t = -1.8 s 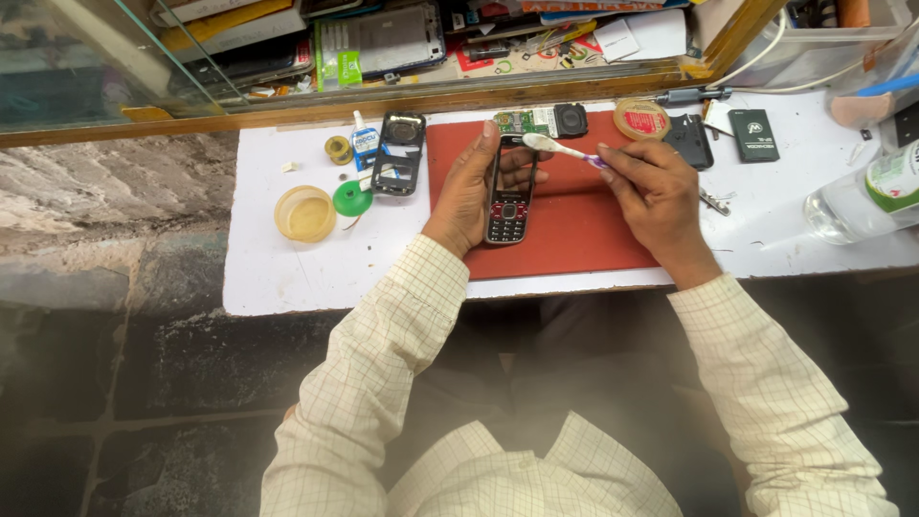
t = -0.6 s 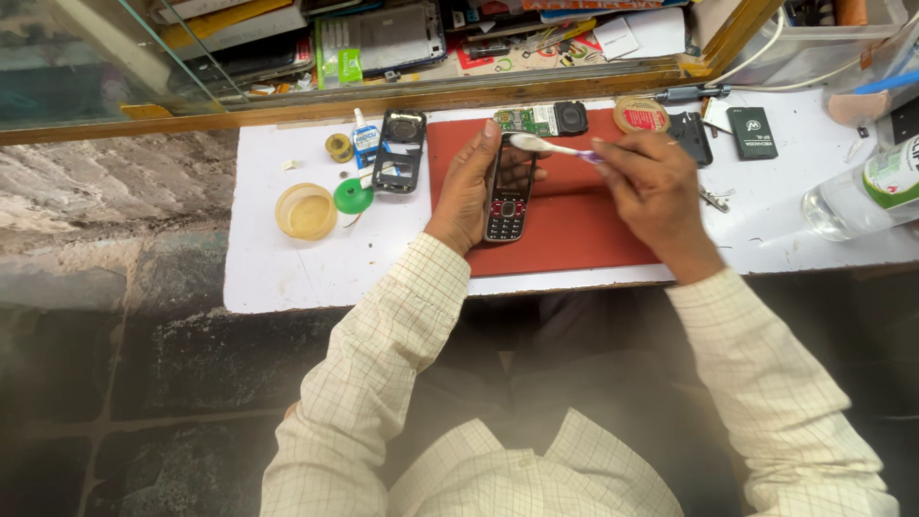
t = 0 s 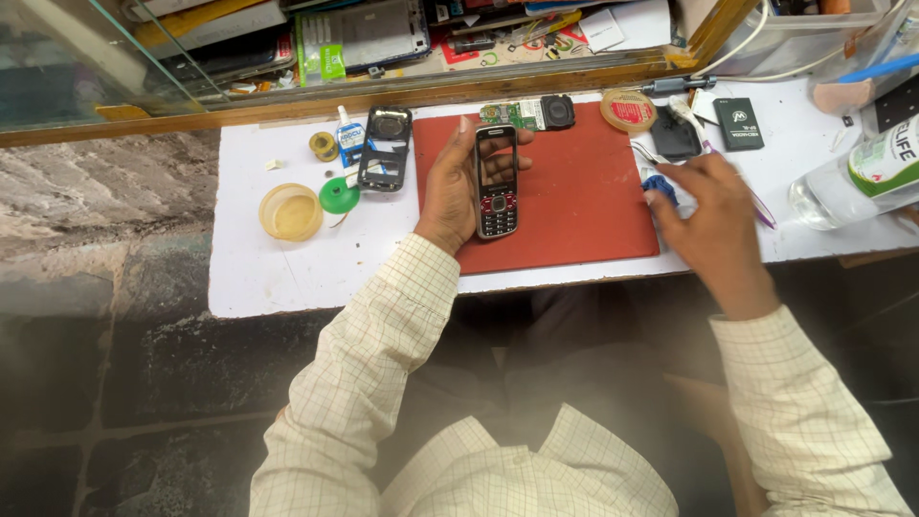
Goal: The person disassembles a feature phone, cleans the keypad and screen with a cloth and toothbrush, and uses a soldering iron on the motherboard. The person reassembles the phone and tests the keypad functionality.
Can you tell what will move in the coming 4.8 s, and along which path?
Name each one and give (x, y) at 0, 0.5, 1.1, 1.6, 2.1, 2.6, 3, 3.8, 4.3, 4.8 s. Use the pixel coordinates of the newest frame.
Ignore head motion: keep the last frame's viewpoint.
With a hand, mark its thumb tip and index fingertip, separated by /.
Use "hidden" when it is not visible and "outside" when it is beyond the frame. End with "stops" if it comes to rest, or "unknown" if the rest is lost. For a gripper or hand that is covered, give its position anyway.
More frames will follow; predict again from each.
black phone front cover with keypad: (497, 182) (496, 180) (492, 184) (492, 175) (494, 180) (488, 178) (487, 173) (523, 141) (539, 129) (533, 123)
small blue cloth: (658, 190) (525, 153) (479, 132) (483, 217) (504, 143) (536, 173) (529, 210) (546, 171) (557, 169) (560, 164)
left hand: (460, 115)/(508, 124) (457, 118)/(510, 113) (455, 112)/(501, 131) (445, 118)/(511, 114) (459, 120)/(511, 114) (448, 120)/(500, 115) (441, 117)/(497, 108) (514, 161)/(516, 164) (512, 164)/(515, 141) (514, 172)/(515, 146)
right hand: (649, 197)/(660, 167) (531, 166)/(528, 141) (489, 135)/(479, 121) (491, 233)/(476, 223) (516, 149)/(510, 134) (547, 173)/(537, 164) (521, 186)/(509, 183) (531, 179)/(530, 166) (540, 173)/(535, 165) (550, 166)/(548, 156)

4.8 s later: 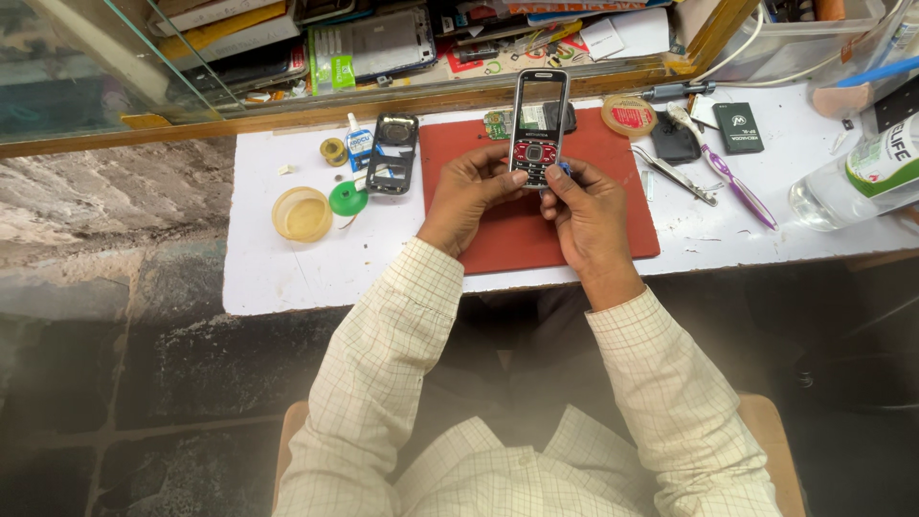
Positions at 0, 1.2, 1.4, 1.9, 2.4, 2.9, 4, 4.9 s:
black phone front cover with keypad: (537, 129) (538, 142) (540, 151) (524, 220) (519, 204) (515, 192) (503, 172) (512, 162)
small blue cloth: (563, 168) (547, 187) (544, 190) (612, 217) (581, 201) (580, 204) (569, 203) (520, 163)
left hand: (518, 176)/(519, 151) (502, 151)/(510, 164) (504, 155)/(507, 164) (513, 187)/(508, 192) (490, 187)/(500, 172) (463, 160)/(476, 177) (461, 149)/(519, 153) (485, 148)/(510, 160)
right hand: (553, 170)/(551, 161) (546, 177)/(541, 177) (529, 194)/(522, 197) (612, 219)/(605, 201) (560, 200)/(565, 182) (557, 198)/(563, 185) (561, 204)/(565, 184) (531, 186)/(521, 167)

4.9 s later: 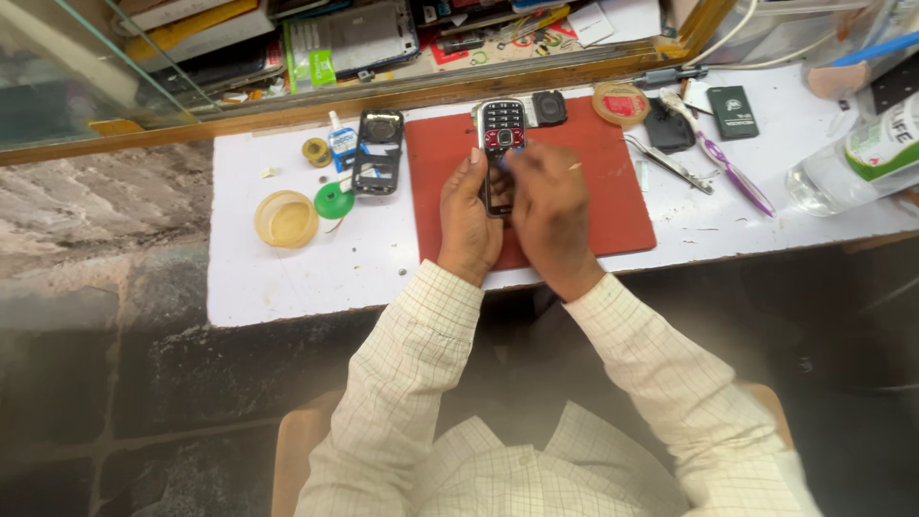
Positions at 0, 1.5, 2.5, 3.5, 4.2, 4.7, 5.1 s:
black phone front cover with keypad: (501, 155) (512, 160) (496, 154) (508, 158) (432, 127) (379, 149) (376, 155)
small blue cloth: (510, 158) (515, 187) (548, 163) (513, 178) (663, 170) stops
left hand: (472, 141)/(500, 154) (485, 152)/(501, 158) (470, 149)/(489, 149) (482, 146)/(497, 153) (442, 161)/(405, 93) (368, 147)/(397, 126) (368, 157)/(398, 130)
right hand: (521, 181)/(510, 162) (521, 156)/(515, 168) (563, 159)/(547, 146) (533, 191)/(519, 171) (675, 174)/(673, 165) stops

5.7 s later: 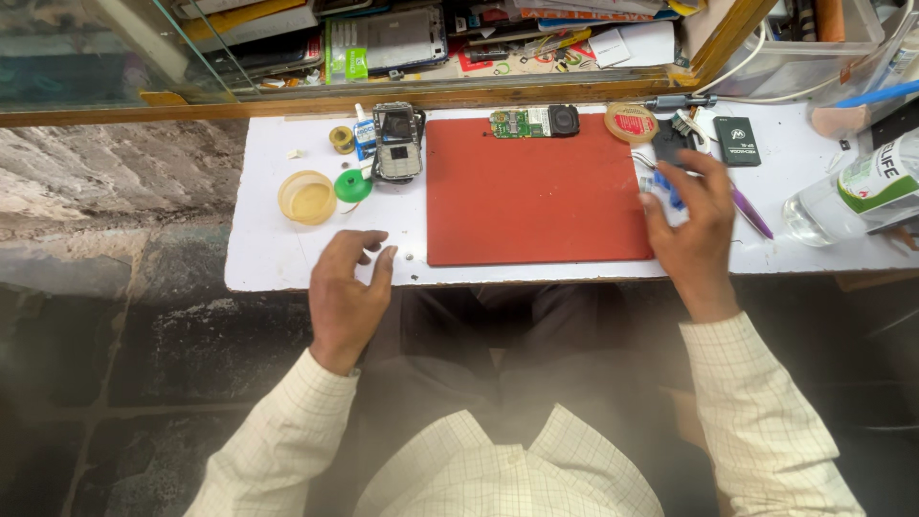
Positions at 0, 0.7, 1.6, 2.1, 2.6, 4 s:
green phone motherboard with black speaker: (534, 122) (537, 123) (568, 146) (559, 153) stops
left hand: (393, 248)/(384, 235) (423, 236)/(417, 224) (430, 233)/(416, 218) (477, 183)/(468, 178) (501, 151)/(504, 161) (502, 165)/(506, 165)
right hand: (638, 197)/(656, 166) (561, 146)/(563, 88) (595, 183)/(607, 134) (588, 187)/(596, 140) stops

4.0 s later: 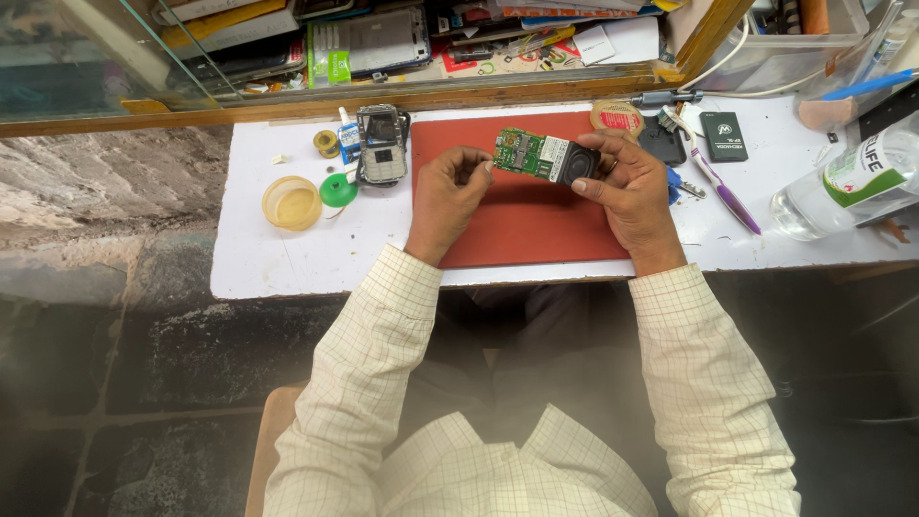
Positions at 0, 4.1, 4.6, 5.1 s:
green phone motherboard with black speaker: (546, 157) (491, 179) stops
left hand: (489, 165)/(493, 165) (454, 201)/(441, 200) stops
right hand: (574, 187)/(583, 142) (764, 304)/(783, 304) (523, 251)/(520, 230) (519, 234)/(528, 236)

